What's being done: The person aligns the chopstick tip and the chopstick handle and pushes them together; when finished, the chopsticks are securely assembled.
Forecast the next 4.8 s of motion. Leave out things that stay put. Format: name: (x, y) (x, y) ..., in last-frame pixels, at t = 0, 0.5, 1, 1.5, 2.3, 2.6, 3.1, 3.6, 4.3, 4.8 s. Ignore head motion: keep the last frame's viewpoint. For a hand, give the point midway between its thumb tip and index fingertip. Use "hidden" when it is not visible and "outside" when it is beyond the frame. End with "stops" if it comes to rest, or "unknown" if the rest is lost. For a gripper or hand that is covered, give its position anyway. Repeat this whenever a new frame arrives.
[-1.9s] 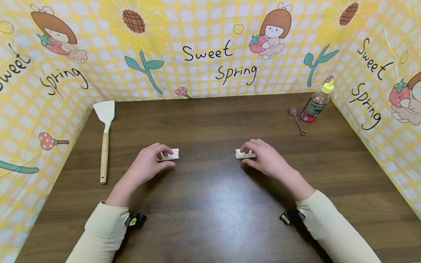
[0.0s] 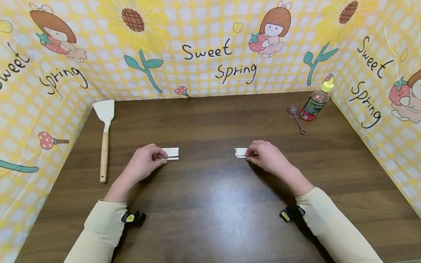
white chopstick handle: (168, 159) (168, 162) (174, 161) (176, 154) (191, 155) (193, 156) (194, 157) (197, 158) (200, 157) (201, 158)
white chopstick tip: (245, 157) (245, 161) (246, 157) (244, 150) (232, 155) (230, 156) (227, 157) (225, 158) stops
left hand: (161, 160) (161, 163) (167, 162) (171, 154) (187, 155) (190, 157) (191, 158) (193, 158) (196, 158) (198, 158)
right hand: (240, 158) (240, 161) (239, 159) (234, 150) (223, 156) (220, 158) (218, 158) (217, 159) stops

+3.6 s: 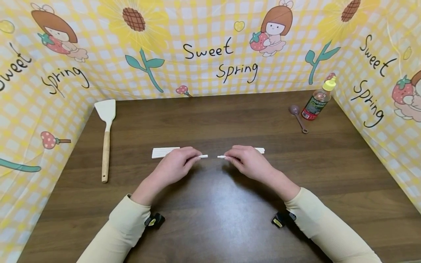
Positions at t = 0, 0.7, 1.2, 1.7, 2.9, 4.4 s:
white chopstick handle: (198, 157) (201, 157) (202, 158) (204, 158) (207, 159) (208, 160)

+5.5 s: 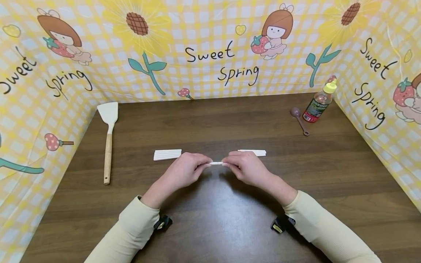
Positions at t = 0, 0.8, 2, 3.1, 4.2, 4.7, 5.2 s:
white chopstick handle: (210, 164) (211, 163) (200, 162) (155, 157) (131, 163) (129, 174) (130, 172)
white chopstick tip: (222, 164) (222, 164) (220, 160) (177, 145) (141, 147) stops
left hand: (204, 164) (205, 164) (196, 162) (151, 158) (127, 164) (129, 165) (147, 159)
right hand: (216, 164) (216, 164) (216, 159) (219, 156) (227, 157) stops

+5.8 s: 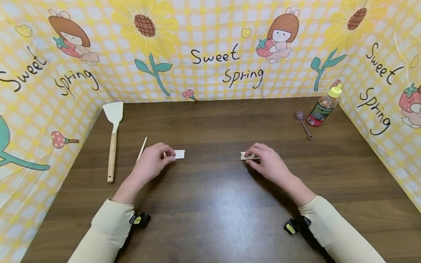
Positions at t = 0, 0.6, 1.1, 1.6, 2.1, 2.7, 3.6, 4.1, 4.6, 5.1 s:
white chopstick handle: hidden (175, 158) (175, 159) (176, 160) (176, 162) (183, 160) (194, 159) (198, 160) (204, 161) (211, 162)
white chopstick tip: hidden (251, 159) (250, 160) (250, 160) (250, 164) (246, 160) (240, 160) (235, 161) (233, 161) (231, 162)
left hand: (168, 157) (171, 158) (170, 158) (171, 159) (171, 162) (178, 161) (191, 159) (196, 160) (202, 160) (208, 162)
right hand: (238, 159) (241, 159) (241, 160) (241, 161) (242, 163) (238, 160) (231, 161) (227, 162) (225, 162) (224, 163)

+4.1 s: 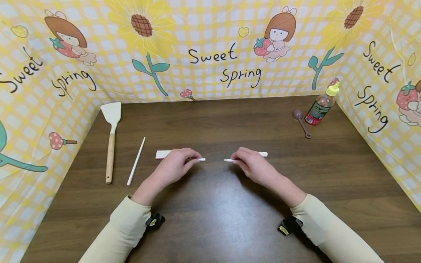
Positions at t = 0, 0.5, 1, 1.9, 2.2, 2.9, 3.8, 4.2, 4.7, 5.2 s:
white chopstick handle: (196, 159) (203, 160) (209, 162) (214, 162) (215, 163) stops
left hand: (194, 160) (200, 160) (206, 161) (208, 162) (208, 163) (211, 163) stops

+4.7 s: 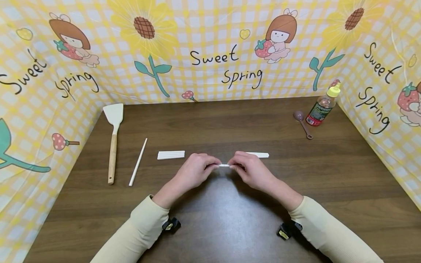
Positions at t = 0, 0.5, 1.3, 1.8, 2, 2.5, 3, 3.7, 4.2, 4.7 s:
white chopstick handle: (218, 166) (218, 166) (211, 160) (186, 151) (177, 148) (161, 148) (159, 150) hidden hidden (145, 158)
white chopstick tip: (229, 166) (229, 166) (231, 157) (206, 141) (196, 137) (179, 137) stops
left hand: (213, 165) (213, 165) (203, 160) (182, 150) (173, 146) (158, 145) (156, 146) (174, 152) (174, 157) (174, 158)
right hand: (222, 166) (223, 167) (224, 159) (228, 154) (228, 155) (228, 156) (228, 155) (235, 154) (241, 157) (241, 160)

